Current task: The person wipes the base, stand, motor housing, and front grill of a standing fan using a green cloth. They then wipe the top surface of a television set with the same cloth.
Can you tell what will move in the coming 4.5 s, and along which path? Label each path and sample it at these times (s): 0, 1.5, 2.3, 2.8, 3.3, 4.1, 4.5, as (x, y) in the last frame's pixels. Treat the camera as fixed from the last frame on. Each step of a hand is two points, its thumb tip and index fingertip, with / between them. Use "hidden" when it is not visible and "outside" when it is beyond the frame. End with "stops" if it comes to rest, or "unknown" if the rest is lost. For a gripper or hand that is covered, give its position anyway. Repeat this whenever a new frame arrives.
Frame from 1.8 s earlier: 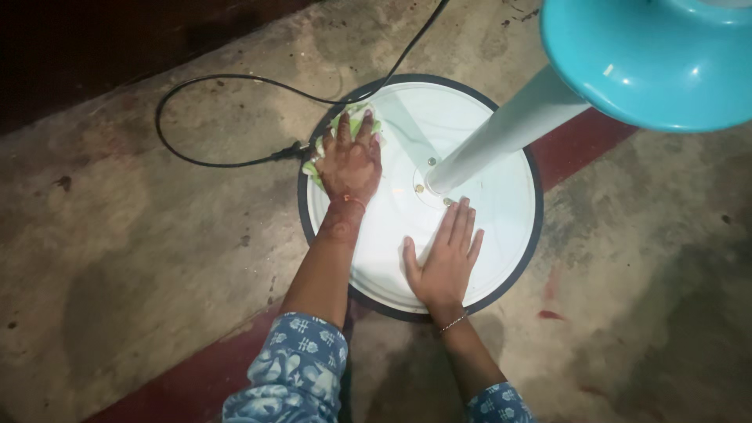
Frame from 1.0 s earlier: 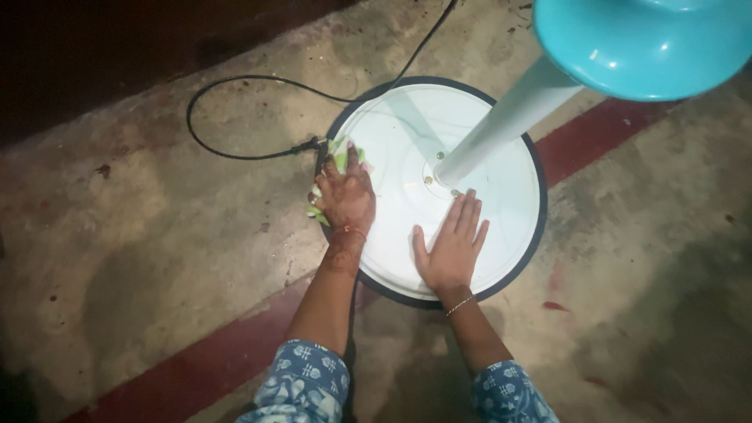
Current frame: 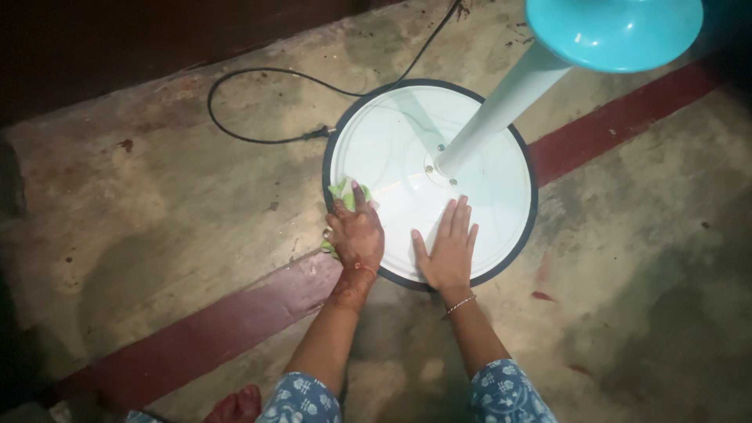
green and white cloth: (345, 211) (384, 210) (402, 254) (395, 223) (414, 271) (453, 264) (433, 273)
left hand: (373, 208)/(354, 185) (403, 230)/(408, 201) (412, 273)/(422, 253) (415, 247)/(420, 220) (422, 296)/(440, 276) (470, 289)/(482, 272) (446, 299)/(463, 284)
right hand: (414, 233)/(457, 201) (417, 243)/(456, 210) (432, 275)/(442, 237) (436, 282)/(469, 264) (443, 294)/(470, 271) (461, 310)/(478, 287) (474, 301)/(489, 284)

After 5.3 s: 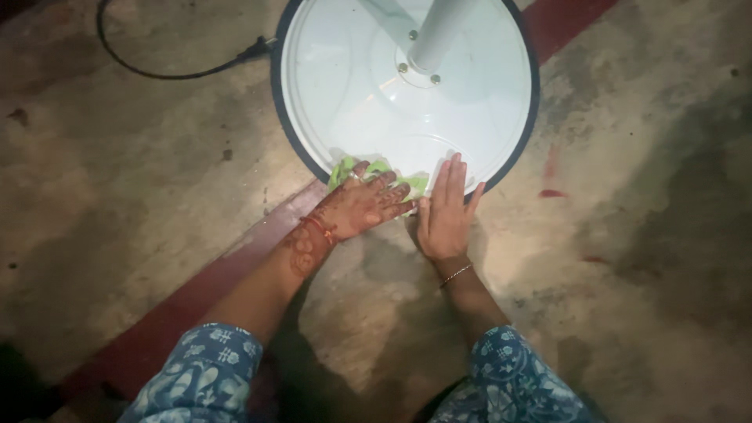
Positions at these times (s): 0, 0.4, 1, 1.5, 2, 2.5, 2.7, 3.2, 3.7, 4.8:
green and white cloth: (376, 180) (335, 175) (301, 171) (260, 127) (267, 93) (275, 131) (284, 155) (307, 191) (417, 159) (525, 61)
left hand: (387, 214)/(413, 201) (348, 209)/(372, 197) (315, 200)/(337, 186) (280, 142)/(284, 118) (287, 88)/(284, 72) (298, 128)/(296, 114) (306, 154)/(302, 139) (330, 186)/(327, 183) (422, 133)/(419, 128) (472, 146)/(486, 108)
right hand: (423, 198)/(448, 162) (389, 202)/(413, 159) (364, 184)/(375, 137) (363, 184)/(375, 137) (362, 182)/(377, 135) (363, 180)/(378, 135) (362, 182)/(376, 137) (369, 178)/(372, 142) (421, 155)/(442, 120) (519, 74)/(528, 52)

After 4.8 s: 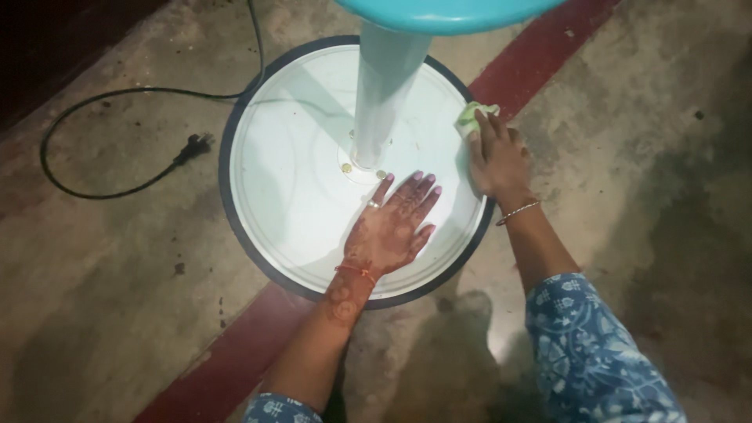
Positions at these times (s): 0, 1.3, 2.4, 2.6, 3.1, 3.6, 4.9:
green and white cloth: (477, 122) (488, 203) (652, 145) (573, 137) (497, 203) (457, 220) (483, 212)
blue plastic pole collar: (447, 9) (447, 9) outside outside (450, 30) (417, 109) (389, 187)
left hand: (429, 228)/(437, 187) (435, 234)/(440, 211) outside outside (373, 68)/(380, 85) (367, 134)/(373, 131) (350, 198)/(335, 205)
right hand: (472, 137)/(479, 111) (472, 221)/(493, 194) outside outside (539, 93)/(507, 124) (472, 144)/(454, 162) (466, 198)/(480, 166)

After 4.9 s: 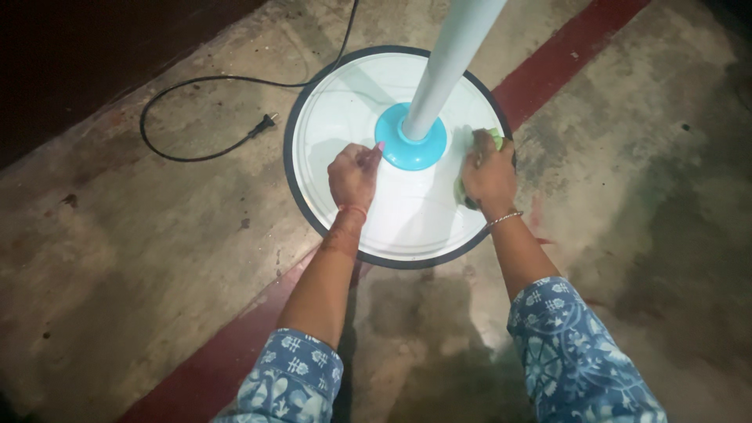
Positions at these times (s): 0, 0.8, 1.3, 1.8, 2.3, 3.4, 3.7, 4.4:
green and white cloth: (481, 162) (446, 131) (456, 110) (473, 122) (488, 168) (533, 69) outside hidden
left hand: (383, 145)/(369, 156) (415, 168)/(381, 127) (413, 167)/(380, 127) (410, 168)/(378, 126) (418, 178)/(384, 130) outside outside unknown
right hand: (467, 150)/(477, 128) (437, 143)/(440, 117) (440, 107)/(450, 89) (462, 130)/(479, 111) (473, 178)/(493, 159) (547, 42)/(560, 31) unknown

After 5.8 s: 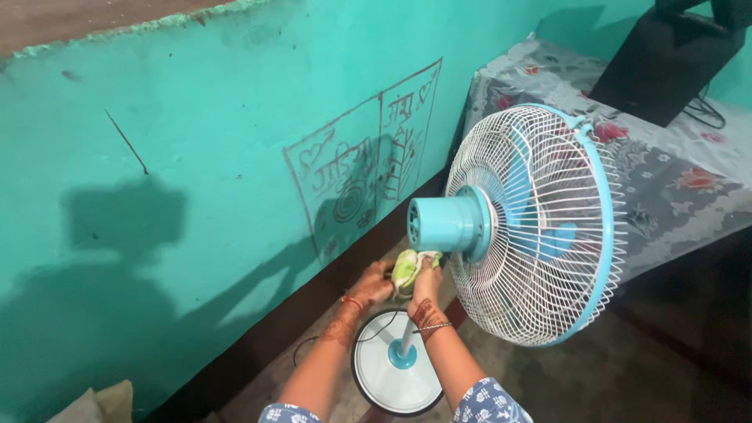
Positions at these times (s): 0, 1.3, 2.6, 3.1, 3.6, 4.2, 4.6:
green and white cloth: (410, 269) (474, 207) (465, 213) (468, 218) (464, 210) (452, 213) (459, 214)
black power cord: (378, 329) (392, 308) stops
left hand: (397, 282)/(399, 265) (477, 214)/(487, 170) (476, 194)/(493, 184) (475, 196)/(486, 185) (471, 191)/(473, 183) (472, 215)/(494, 200) (469, 193)/(488, 185)
right hand: (427, 258)/(424, 255) (467, 246)/(491, 205) (458, 232)/(483, 212) (460, 234)/(485, 216) (460, 234)/(478, 219) stops

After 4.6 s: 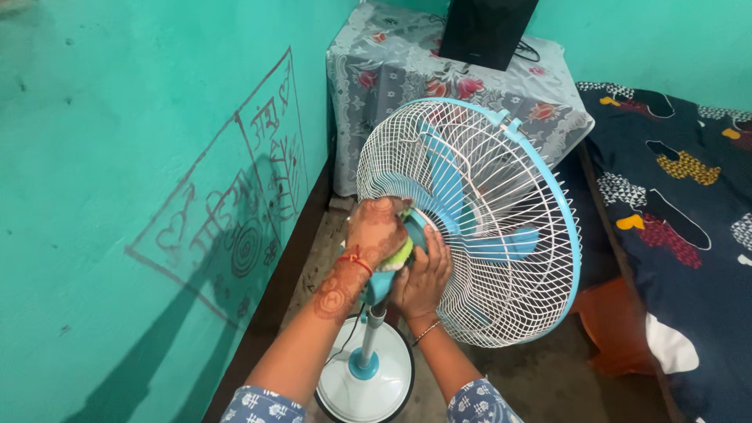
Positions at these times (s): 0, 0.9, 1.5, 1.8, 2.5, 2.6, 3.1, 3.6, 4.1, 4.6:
green and white cloth: (394, 242) (383, 228) (401, 249) (398, 242) (409, 237) (411, 239) (398, 249) (394, 249) (395, 254) (398, 240)
left hand: (395, 217)/(412, 200) (387, 205)/(380, 205) (406, 224)/(411, 200) (406, 225)/(416, 205) (414, 251)/(439, 238) (410, 259)/(440, 244) (424, 276)/(439, 269) (420, 281)/(428, 278) (396, 227)/(399, 206) (400, 210)/(386, 193)
right hand: (404, 264)/(416, 243) (405, 265)/(412, 246) (402, 268)/(421, 233) (431, 254)/(428, 225) (464, 207)/(499, 153) (465, 208)/(500, 153) (465, 206)/(501, 152) (466, 205)/(503, 151) (468, 207)/(500, 154) (438, 272)/(439, 218)

